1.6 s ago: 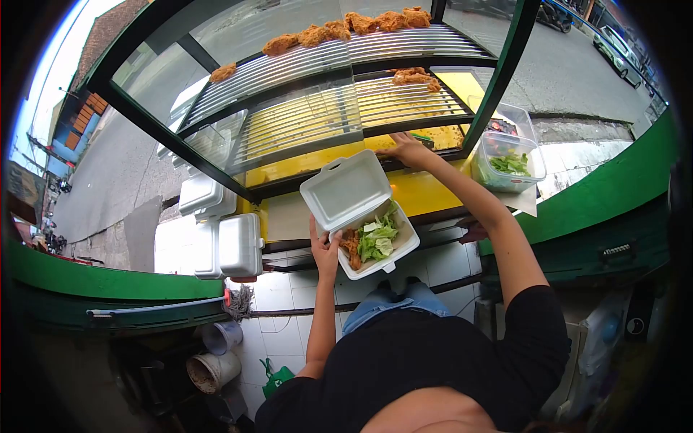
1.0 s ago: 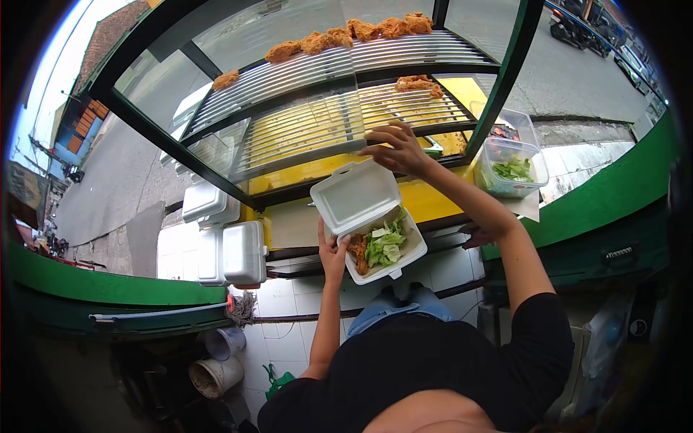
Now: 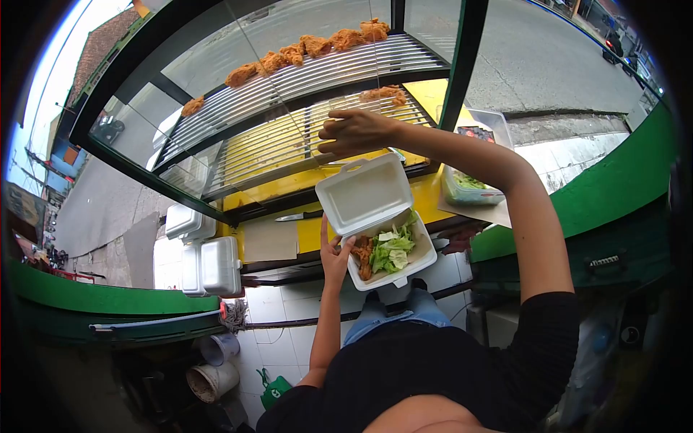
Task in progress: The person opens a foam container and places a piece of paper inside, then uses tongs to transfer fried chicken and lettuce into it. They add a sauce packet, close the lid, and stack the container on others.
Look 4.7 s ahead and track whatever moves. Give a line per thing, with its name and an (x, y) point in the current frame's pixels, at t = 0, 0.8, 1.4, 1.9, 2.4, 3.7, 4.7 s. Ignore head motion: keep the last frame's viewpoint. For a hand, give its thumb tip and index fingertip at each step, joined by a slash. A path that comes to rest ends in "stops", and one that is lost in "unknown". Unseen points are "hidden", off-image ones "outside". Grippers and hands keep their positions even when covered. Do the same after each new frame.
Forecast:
foam container with chicken and lettuce: (377, 222) (411, 212) (422, 207) (423, 203) (421, 203) (394, 207) (394, 207)
sauce packet: hidden hidden hidden (466, 137) (459, 188) hidden hidden
sliding glass door: (319, 100) (359, 93) (356, 108) stops
left hand: (354, 238)/(324, 214) (388, 228)/(358, 199) (401, 227)/(371, 198) (405, 221)/(374, 194) (400, 218)/(371, 189) (341, 217)/(339, 204) (380, 217)/(357, 211)
right hand: (331, 156)/(325, 144) (400, 136)/(395, 127) (483, 125)/(481, 120) (475, 149)/(473, 140) (471, 199)/(461, 183) (414, 215)/(414, 211) (414, 232)/(413, 225)

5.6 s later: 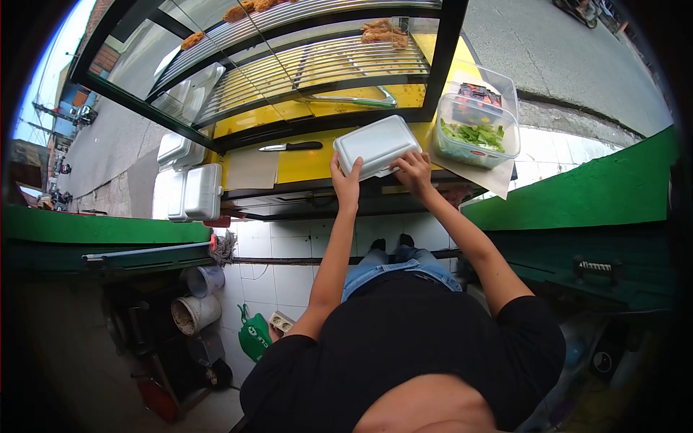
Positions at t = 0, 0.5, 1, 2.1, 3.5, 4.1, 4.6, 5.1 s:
foam container with chicken and lettuce: (377, 147) (376, 148) (376, 145) (198, 254) (131, 189) (133, 197) (135, 192) (113, 171)
left hand: (359, 158)/(337, 152) (359, 159)/(338, 153) (369, 158)/(341, 141) (221, 263)/(194, 264) (141, 203)/(138, 192) (142, 207)/(142, 191) (144, 201)/(145, 184) (126, 176)/(127, 160)
right hand: (394, 169)/(394, 168) (394, 173)/(396, 171) (385, 176)/(379, 152) (238, 229)/(233, 210) (180, 162)/(166, 161) (180, 160)/(173, 162) (174, 164)/(169, 165) (173, 176)/(169, 177)

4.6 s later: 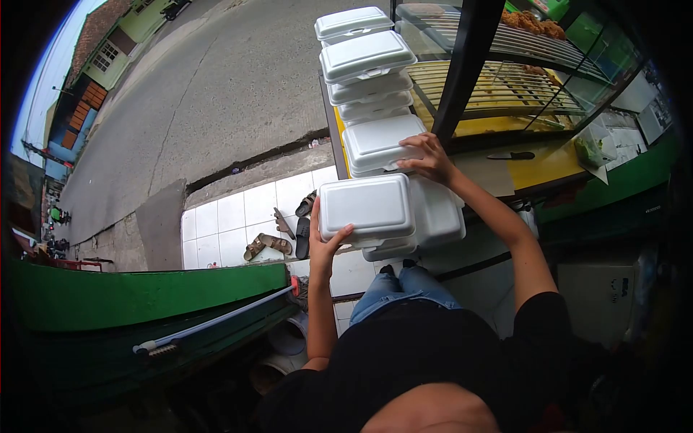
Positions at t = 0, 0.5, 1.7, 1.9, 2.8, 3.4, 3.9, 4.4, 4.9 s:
foam container with chicken and lettuce: (366, 208) (336, 155) (371, 124) (375, 129) (388, 151) stops
closed white foam container: (386, 142) (405, 157) (409, 162) (392, 134) (388, 120) stops
empty white foam container: (428, 219) (428, 219) (428, 219) (428, 219) (428, 219) (428, 219) (407, 221) (407, 218) (411, 217)
left hand: (350, 229)/(319, 201) (316, 178)/(282, 154) (367, 153)/(340, 134) (364, 154)/(352, 141) (331, 168)/(327, 155) (393, 267)/(358, 225) (388, 267)/(351, 229) (390, 261)/(346, 227) (395, 260)/(348, 239)
right hand: (405, 165)/(401, 165) (416, 182)/(413, 184) (432, 194)/(433, 194) (413, 163)/(415, 163) (402, 195)/(397, 182) (405, 259)/(371, 241) (401, 263)/(371, 243) (399, 260)/(372, 237) (406, 260)/(381, 249)

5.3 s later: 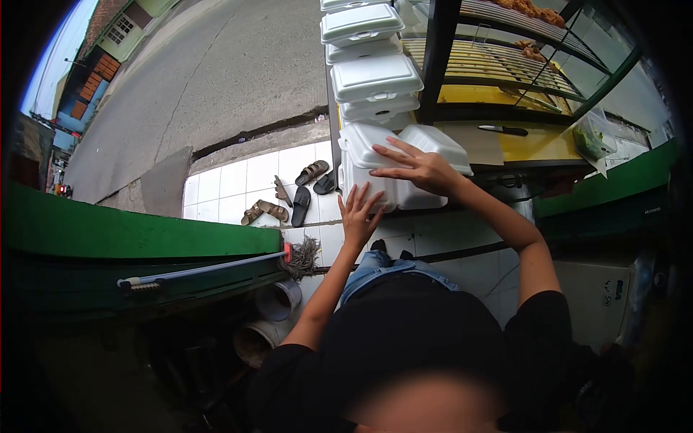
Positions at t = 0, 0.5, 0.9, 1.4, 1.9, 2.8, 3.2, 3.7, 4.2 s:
empty white foam container: (403, 148) (426, 120) (457, 119) (491, 137) (477, 148) (471, 153) (496, 155) (509, 142) (501, 133)
brown paper sheet: (480, 145) (480, 145) (480, 145) (480, 145) (480, 145) (472, 143) (509, 98) (501, 175) (497, 171)
left hand: (383, 209)/(382, 193) (385, 201)/(383, 183) (398, 183)/(386, 155) (489, 149)/(464, 99) (457, 167)/(413, 146) (451, 171)/(399, 159) (480, 167)/(429, 150) (495, 145)/(460, 125) (475, 130)/(473, 128)
right hand: (401, 167)/(374, 173) (448, 128)/(426, 110) (504, 115)/(497, 78) (524, 127)/(529, 97) (503, 155)/(498, 131) (501, 157)/(495, 152) (540, 118)/(537, 111) (520, 153)/(517, 148) (510, 147)/(509, 142)

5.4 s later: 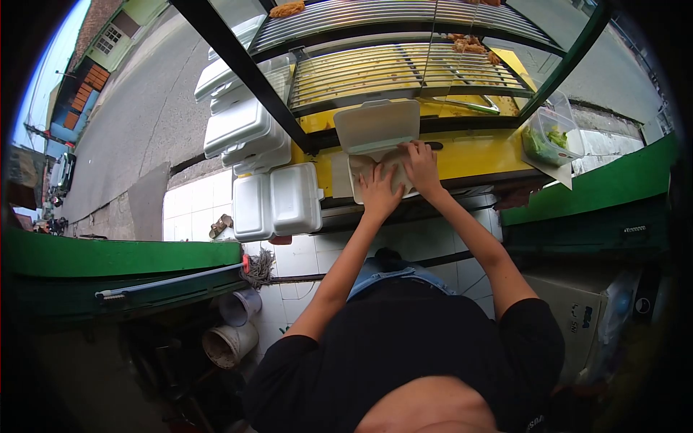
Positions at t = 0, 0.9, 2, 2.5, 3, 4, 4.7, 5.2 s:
empty white foam container: (381, 149) (382, 148) (482, 140) (482, 141) (463, 147) (449, 147) stops
brown paper sheet: (388, 172) (390, 172) (491, 168) (489, 161) (471, 169) (457, 167) (459, 173) (461, 177)
sliding glass door: (483, 54) (483, 54) (483, 54) (483, 54) (484, 42) (384, 39) stops
left hand: (402, 186)/(395, 164) (388, 189)/(388, 168) (491, 181)/(491, 159) (491, 176)/(489, 159) (475, 183)/(471, 163) (465, 185)/(456, 168) (439, 159)/(411, 140) (433, 162)/(414, 147)
right hand: (404, 159)/(402, 147) (401, 161)/(400, 145) (504, 156)/(496, 144) (559, 89)/(556, 74) (534, 75)/(527, 63) (450, 72)/(442, 53) (476, 167)/(475, 149) (480, 167)/(486, 163)

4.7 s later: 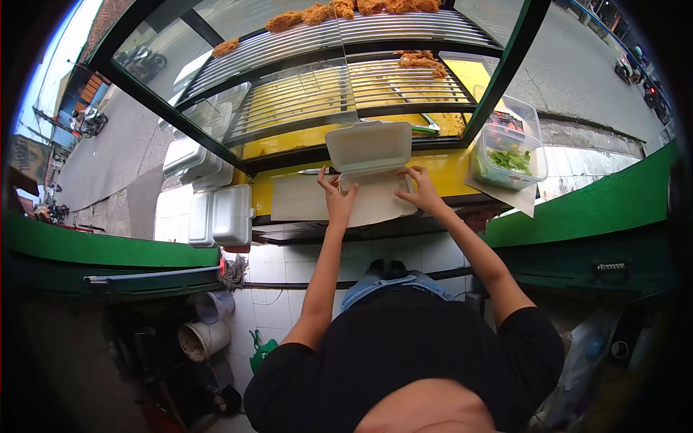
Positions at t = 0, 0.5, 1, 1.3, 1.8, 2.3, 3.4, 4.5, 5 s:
empty white foam container: (371, 167) (372, 171) (370, 170) (374, 170) (376, 169) (376, 170) (359, 191) (372, 191) (388, 188)
brown paper sheet: (378, 198) (382, 203) (387, 197) (388, 194) (380, 194) (380, 194) (371, 216) (384, 217) (396, 215)
metal tongs with green handle: (417, 127) (417, 127) (417, 127) (417, 127) (417, 127) (417, 127) (415, 138) (432, 144) (420, 83)
left hand: (357, 184)/(326, 166) (352, 187)/(332, 172) (382, 199)/(370, 179) (387, 207)/(384, 187) (374, 199)/(366, 182) (357, 185)/(351, 161) (343, 211)/(310, 186) (354, 208)/(324, 182) (367, 203)/(340, 175)
right hand: (398, 193)/(398, 174) (401, 192)/(413, 188) (402, 185)/(409, 180) (407, 185)/(412, 176) (381, 208)/(379, 184) (369, 212)/(362, 189) (415, 150)/(425, 142) (448, 167)/(455, 153) (432, 103)/(446, 90)

